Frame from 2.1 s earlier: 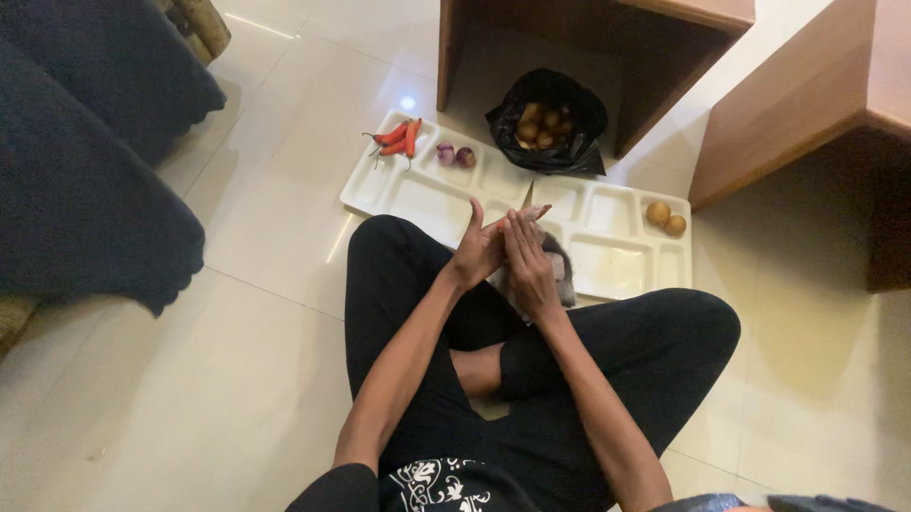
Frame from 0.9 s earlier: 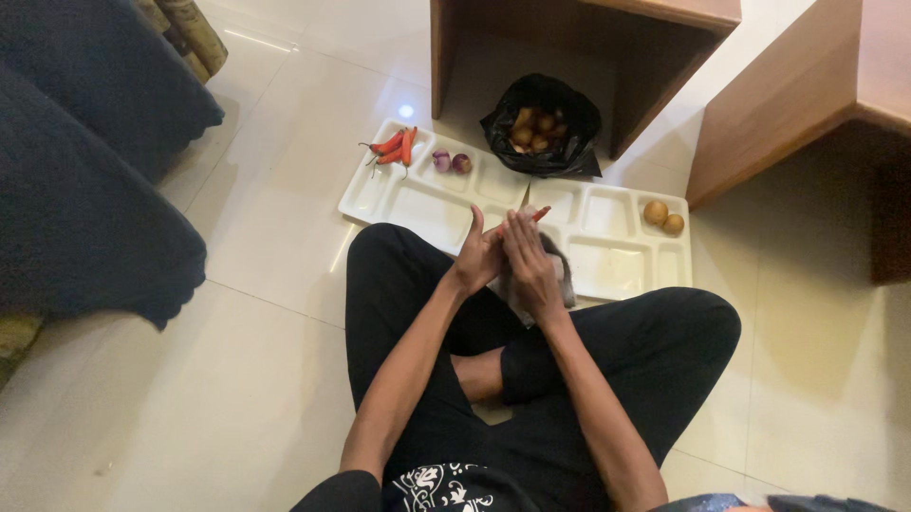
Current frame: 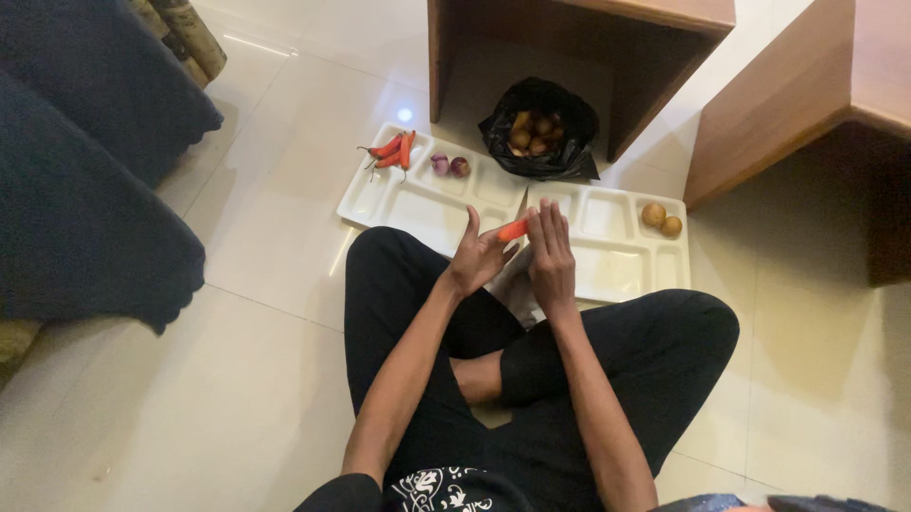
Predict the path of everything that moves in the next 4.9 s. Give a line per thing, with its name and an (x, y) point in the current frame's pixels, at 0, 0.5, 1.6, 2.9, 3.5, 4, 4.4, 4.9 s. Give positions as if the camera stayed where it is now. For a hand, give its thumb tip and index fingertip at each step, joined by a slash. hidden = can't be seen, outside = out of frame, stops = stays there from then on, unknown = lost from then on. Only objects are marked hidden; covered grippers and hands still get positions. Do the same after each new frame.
red chili pepper: (518, 228) (509, 230) (528, 213) (532, 217) (529, 212) (506, 232) (516, 232) (504, 235)
right hand: (542, 240)/(536, 208) (530, 243)/(522, 212) (515, 251)/(503, 220) (508, 251)/(500, 224) (511, 252)/(500, 223) (522, 251)/(511, 219) (544, 242)/(532, 209) (520, 248)/(507, 220)

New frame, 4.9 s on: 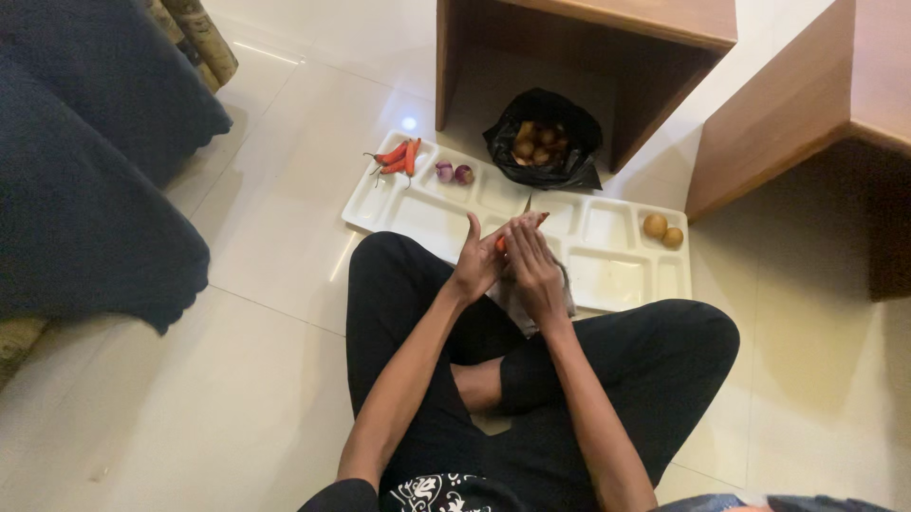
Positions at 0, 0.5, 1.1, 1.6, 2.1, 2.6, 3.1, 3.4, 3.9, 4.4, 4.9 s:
red chili pepper: (507, 240) (513, 227) (518, 231) (509, 239) (522, 236) (521, 232) (526, 240) (521, 238) (514, 243) (498, 242) (516, 239)
left hand: (467, 216)/(528, 216) (503, 222)/(522, 215) (502, 224)/(525, 216) (484, 217)/(531, 214) (489, 219)/(533, 217) (474, 215)/(535, 216) (506, 229)/(533, 215) (488, 219)/(529, 213) (475, 213)/(530, 215) (463, 208)/(528, 220) (477, 214)/(525, 213)
right hand: (522, 254)/(509, 225) (551, 249)/(553, 213) (543, 247)/(534, 215) (531, 255)/(517, 222) (549, 247)/(543, 211) (525, 254)/(513, 225) (550, 254)/(549, 216) (538, 251)/(537, 218) (538, 250)/(527, 217) (518, 257)/(504, 227) (536, 249)/(534, 215)

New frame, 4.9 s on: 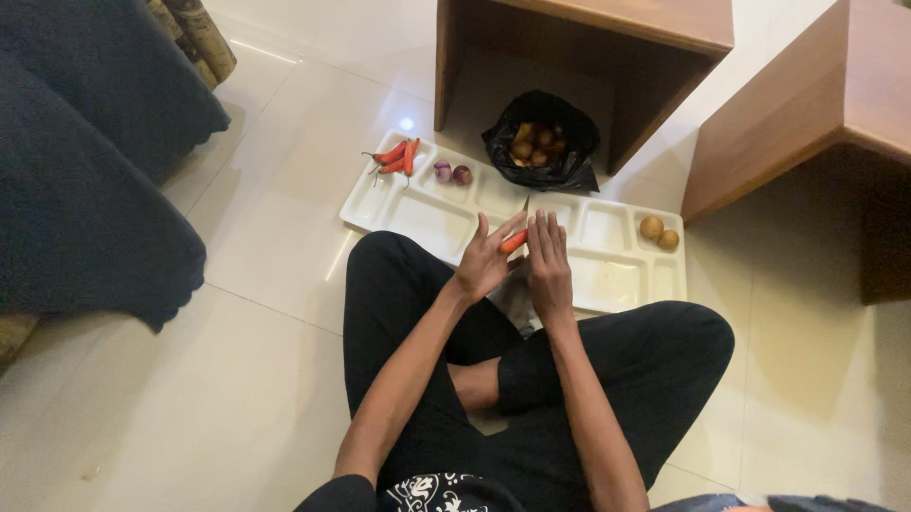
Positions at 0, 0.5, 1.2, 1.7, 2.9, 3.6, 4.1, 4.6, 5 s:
red chili pepper: (517, 240) (528, 230) (510, 235) (518, 234) hidden hidden hidden (510, 237) (527, 224)
left hand: (478, 216)/(526, 215) (463, 210)/(524, 216) (473, 213)/(531, 218) (469, 210)/(530, 216) (702, 473)/(777, 484) (705, 507)/(792, 508) (578, 285)/(615, 258) (490, 214)/(527, 216) (477, 207)/(527, 206)
right hand: (536, 251)/(534, 217) (510, 266)/(498, 234) (531, 259)/(516, 226) (545, 255)/(535, 217) (536, 259)/(521, 224) (534, 260)/(522, 223) (534, 264)/(530, 221) (536, 255)/(522, 219) (506, 263)/(495, 233)

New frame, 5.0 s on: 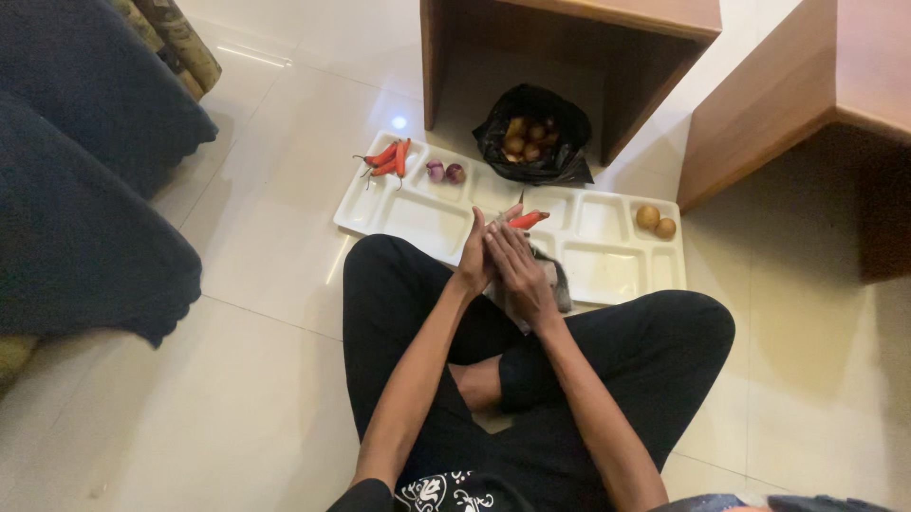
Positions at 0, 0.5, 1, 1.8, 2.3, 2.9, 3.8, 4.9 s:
red chili pepper: (522, 222) (519, 224) (513, 232) (520, 221) (519, 220) (516, 221) (513, 230) (506, 234)
right hand: (503, 263)/(490, 233) (519, 253)/(508, 224) (531, 246)/(526, 215) (506, 262)/(494, 233) (509, 261)/(498, 231) (500, 262)/(490, 234) (538, 249)/(531, 213) (525, 250)/(515, 219)

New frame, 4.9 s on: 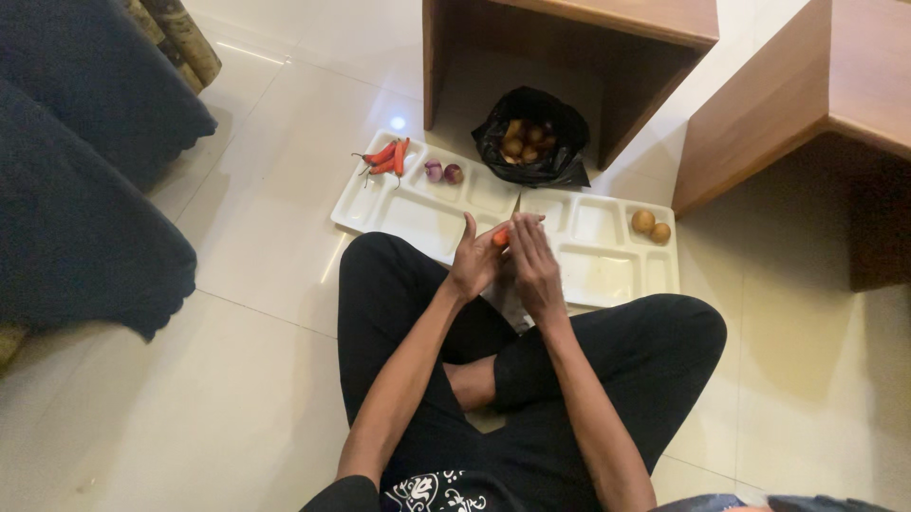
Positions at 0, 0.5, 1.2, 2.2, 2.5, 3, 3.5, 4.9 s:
left hand: (463, 212)/(526, 215) (461, 212)/(524, 214) (462, 214)/(523, 213) (480, 216)/(519, 211) (471, 219)/(503, 220) (473, 216)/(514, 214) (485, 218)/(521, 215) (496, 226)/(519, 219)
right hand: (524, 251)/(514, 220) (524, 249)/(520, 218) (516, 255)/(504, 226) (526, 247)/(516, 217) (529, 253)/(520, 220) (506, 258)/(493, 231) (523, 246)/(520, 217) (528, 251)/(516, 221)

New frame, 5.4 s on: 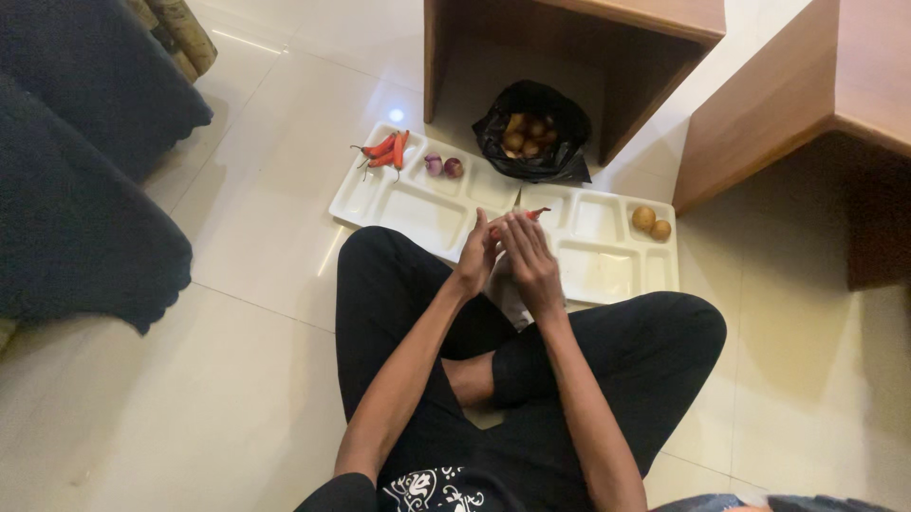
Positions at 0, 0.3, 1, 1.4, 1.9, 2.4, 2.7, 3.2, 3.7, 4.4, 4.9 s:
red chili pepper: (518, 222) (510, 224) (515, 214) (505, 232) (508, 228) (497, 219) (515, 220) (498, 226) (520, 218) (505, 227) (502, 226)
left hand: (478, 211)/(522, 213) (476, 212)/(523, 209) (462, 208)/(512, 202) (470, 211)/(524, 212) (469, 209)/(517, 204) (459, 205)/(504, 196) (466, 206)/(516, 207) (480, 212)/(518, 210) (476, 212)/(520, 209) (469, 210)/(520, 210) (479, 213)/(517, 205)
right hand: (517, 248)/(505, 222) (517, 249)/(505, 222) (492, 259)/(480, 231) (525, 246)/(517, 216) (531, 242)/(528, 209) (510, 251)/(497, 224) (498, 260)/(484, 232) (518, 245)/(508, 218) (505, 252)/(495, 225) (529, 240)/(523, 211) (507, 249)/(500, 222)

